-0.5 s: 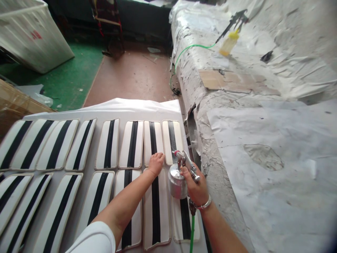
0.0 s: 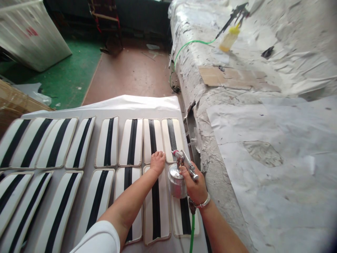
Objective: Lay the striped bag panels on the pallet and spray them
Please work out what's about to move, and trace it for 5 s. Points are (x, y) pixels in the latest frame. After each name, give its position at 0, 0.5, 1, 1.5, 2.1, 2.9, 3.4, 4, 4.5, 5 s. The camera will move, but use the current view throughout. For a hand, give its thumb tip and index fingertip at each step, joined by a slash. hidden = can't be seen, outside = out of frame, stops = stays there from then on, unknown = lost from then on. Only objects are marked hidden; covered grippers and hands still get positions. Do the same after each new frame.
silver spray gun with green hose: (180, 175) (181, 180) (183, 187) (186, 194) (186, 197) (183, 205) (177, 210) (169, 208) (163, 199) (159, 187)
left hand: (164, 158)/(165, 155) (164, 162)/(166, 160) (165, 167)/(167, 162) (166, 168)/(167, 162) (158, 171)/(164, 166) (148, 169)/(147, 161) (146, 170)/(141, 159) (144, 172)/(141, 162) (140, 163)/(141, 161) (139, 160)/(142, 156)
right hand: (182, 168)/(180, 159) (183, 173)/(181, 163) (186, 180)/(182, 173) (187, 186)/(184, 177) (187, 188)/(184, 180) (183, 197)/(179, 189) (176, 202)/(172, 191) (168, 201)/(164, 190) (162, 193)/(159, 183) (160, 179)/(157, 171)

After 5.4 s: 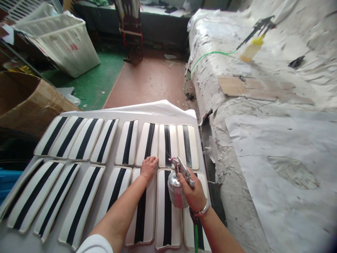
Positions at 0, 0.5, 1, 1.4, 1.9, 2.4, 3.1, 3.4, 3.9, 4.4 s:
silver spray gun with green hose: (179, 182) (176, 172) (175, 165) (180, 164) (183, 192) (181, 184) (191, 211) (192, 209) (198, 187) (194, 185)
left hand: (155, 164)/(158, 159) (154, 164)/(159, 159) (154, 164)/(159, 159) (154, 164)/(159, 159) (153, 165)/(158, 159) (153, 166)/(156, 160) (158, 173)/(159, 169) (157, 169)/(158, 163) (158, 162)/(159, 157) (158, 162)/(160, 158)
right hand: (179, 174)/(176, 166) (177, 163)/(175, 157) (177, 156)/(175, 152) (182, 154)/(180, 152) (183, 183)/(180, 173) (183, 177)/(180, 168) (190, 199)/(186, 190) (192, 197)/(188, 187) (203, 181)/(198, 170) (197, 178)/(193, 166)

